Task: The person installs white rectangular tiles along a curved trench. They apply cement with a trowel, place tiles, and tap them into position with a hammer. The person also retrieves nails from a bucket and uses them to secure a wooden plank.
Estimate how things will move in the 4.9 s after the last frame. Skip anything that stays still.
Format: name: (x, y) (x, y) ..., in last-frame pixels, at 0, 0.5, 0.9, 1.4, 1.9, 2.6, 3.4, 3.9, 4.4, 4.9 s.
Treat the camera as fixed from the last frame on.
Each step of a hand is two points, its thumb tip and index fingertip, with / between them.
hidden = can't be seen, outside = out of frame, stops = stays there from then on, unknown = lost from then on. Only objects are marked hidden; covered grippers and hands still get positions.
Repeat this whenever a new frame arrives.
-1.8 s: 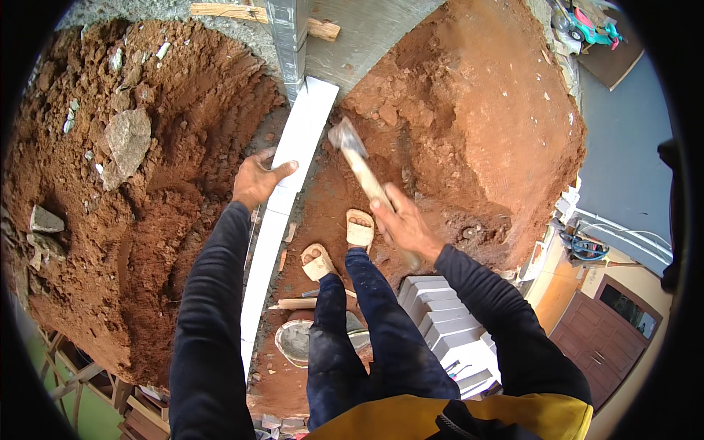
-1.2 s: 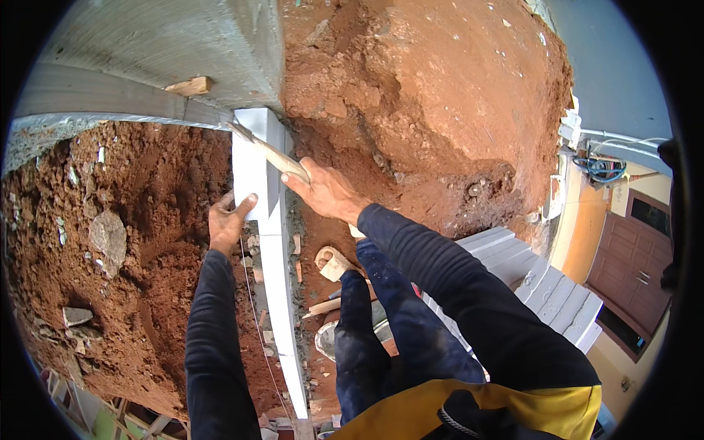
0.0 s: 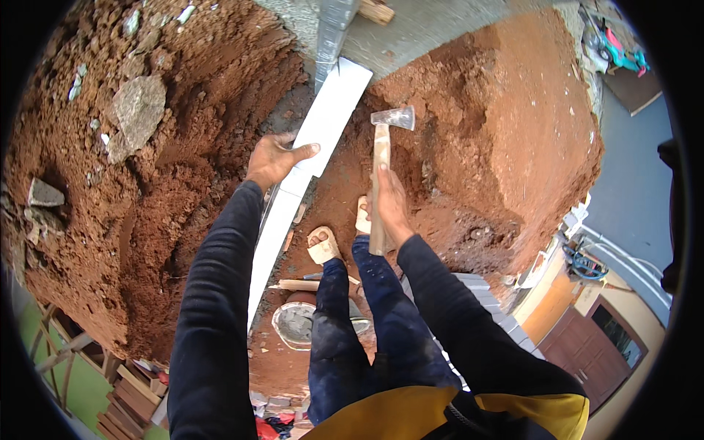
hatchet with wooden handle: (381, 163) (400, 118) (391, 123) (508, 182) (536, 144) (526, 147) (537, 155) (398, 120) (387, 154) (327, 202)
left hand: (319, 151)/(292, 143) (327, 148)/(302, 137) (328, 149)/(305, 133) (289, 290)/(273, 280) (349, 343)/(346, 338) (338, 302)/(323, 289) (321, 154)/(293, 142) (321, 160)/(293, 145) (325, 157)/(297, 144) (327, 155)/(299, 144)
right hand: (383, 164)/(370, 179) (388, 140)/(399, 146) (395, 146)/(404, 155) (502, 203)/(515, 197) (525, 145)/(533, 139) (505, 149)/(529, 130) (532, 176)/(531, 171) (410, 154)/(416, 157) (398, 207)/(410, 188) (358, 230)/(352, 193)

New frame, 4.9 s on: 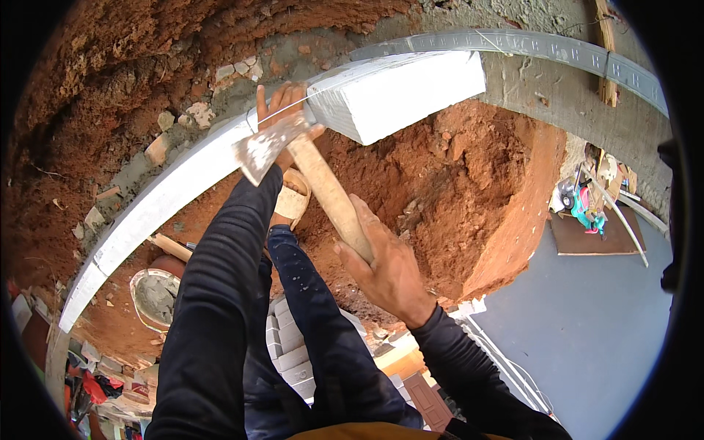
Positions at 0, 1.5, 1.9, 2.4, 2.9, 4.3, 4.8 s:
right hand: (343, 243)/(362, 191) (396, 233)/(393, 224) (86, 200)/(109, 163) (149, 437)/(127, 411) (135, 400)/(126, 390) (83, 382)/(82, 376) (76, 358)/(70, 351)

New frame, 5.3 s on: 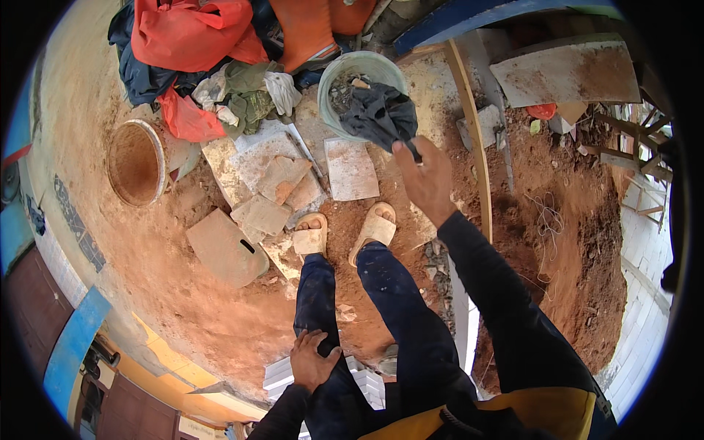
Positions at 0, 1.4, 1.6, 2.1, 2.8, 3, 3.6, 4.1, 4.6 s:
black plastic bag: (380, 114) (358, 168) stops
tangled length of string: hidden hidden (343, 98) (467, 36) hidden hidden hidden (591, 222) (614, 219)
left hand: (339, 350)/(325, 335) (333, 348)/(319, 332) (330, 343)/(314, 327) (342, 339)/(329, 326) (358, 289)/(344, 272) (362, 287)/(350, 266) (377, 144)/(348, 93) (280, 108)/(276, 127) (663, 294)/(643, 307)
right hand: (397, 146)/(411, 158) (341, 89)/(354, 91) (332, 85)/(333, 92) (506, 28)/(510, 53) unknown

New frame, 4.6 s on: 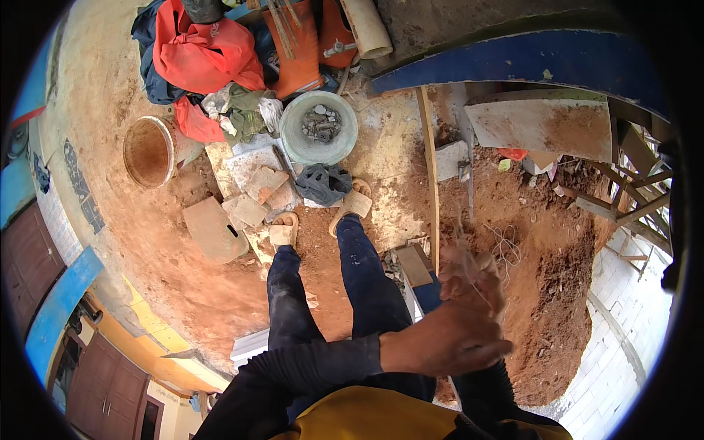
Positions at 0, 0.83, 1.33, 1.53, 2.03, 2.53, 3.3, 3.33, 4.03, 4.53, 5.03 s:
pale green bucket of nails and rubble: (318, 129) (318, 129) (318, 129) (318, 129) (318, 129) (318, 129) (318, 129) (318, 129) (318, 129) (327, 131) (350, 245)
tangled length of string: (475, 275) (546, 288) (588, 295) (603, 297) hidden hidden hidden hidden hidden hidden hidden
metal cylindrical plumb bob: (323, 132) (323, 132) (323, 132) (323, 132) (323, 132) (329, 136) (341, 145) (341, 146) (422, 196) (376, 167) hidden
left hand: (503, 352)/(478, 352) (442, 260)/(434, 221) (427, 213)/(424, 206) (415, 201)/(410, 195) (345, 262)/(334, 241) (306, 309)/(296, 296) (302, 305)/(295, 293) (302, 305)/(295, 293) (280, 153)/(262, 149) (294, 132)/(290, 136) (260, 209)/(251, 208)

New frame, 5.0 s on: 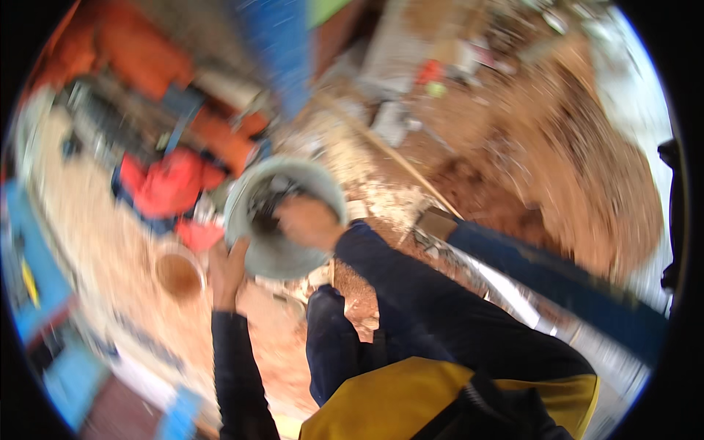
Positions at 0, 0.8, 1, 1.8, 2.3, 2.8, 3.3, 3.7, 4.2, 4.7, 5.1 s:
hatchet with wooden handle: hidden (521, 386) (521, 386) (521, 386) (521, 386) (521, 386) (521, 386) (521, 386) (521, 386) (506, 374) (512, 382)
pale green bucket of nails and rubble: (285, 217) (415, 334) (449, 332) (529, 363) (545, 367) (533, 374) (528, 372) (538, 379) stops
long steel nail: hidden hidden hidden hidden (535, 385) (529, 386) (525, 397) (541, 390) (546, 380) (560, 355) (586, 362)
left hand: (242, 243)/(239, 248) (405, 328)/(395, 325) (447, 332)/(440, 327) (541, 346)/(538, 344) (558, 353)/(554, 351) (544, 368)/(542, 364) (537, 367)/(538, 364) (548, 380)/(547, 377) (548, 379)/(547, 378) (562, 354)/(561, 353) (587, 362)/(587, 361)
right hand: (287, 225)/(284, 219) (455, 368)/(453, 362) (485, 375)/(481, 370) (525, 382)/(521, 381) (539, 384)/(536, 382) (529, 387)/(527, 386) (526, 394)/(526, 393) (540, 393)/(540, 389) (546, 384)/(544, 382) (505, 378)/(504, 379) (508, 387)/(506, 390)

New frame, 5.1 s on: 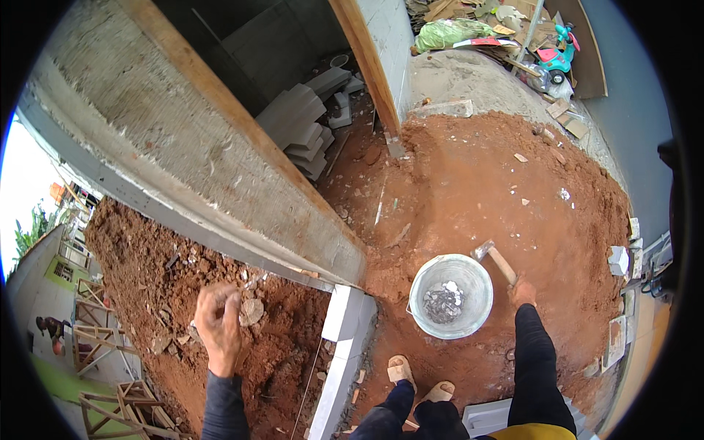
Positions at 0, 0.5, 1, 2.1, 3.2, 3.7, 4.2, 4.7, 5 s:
hatchet with wooden handle: (499, 262) (476, 250) (234, 181) (240, 179) (254, 170) (262, 216) (343, 333) (404, 319) (360, 288)
long steel nail: (242, 288) (170, 145) (174, 140) (183, 139) (180, 150) (222, 235) (330, 375) (338, 297) (342, 296)
left hand: (233, 294)/(235, 292) (165, 158)/(162, 154) (161, 156)/(162, 155) (172, 159)/(168, 164) (161, 174)/(165, 168) (197, 235)/(199, 227) (328, 375)/(334, 370) (337, 299)/(338, 296) (343, 294)/(343, 290)
right hand: (510, 288)/(519, 279) (462, 287)/(459, 273) (239, 229)/(269, 210) (236, 218)/(261, 211) (259, 208)/(264, 205) (254, 256)/(266, 230) (334, 376)/(339, 366) (403, 347)/(409, 337) (371, 310)/(378, 292)

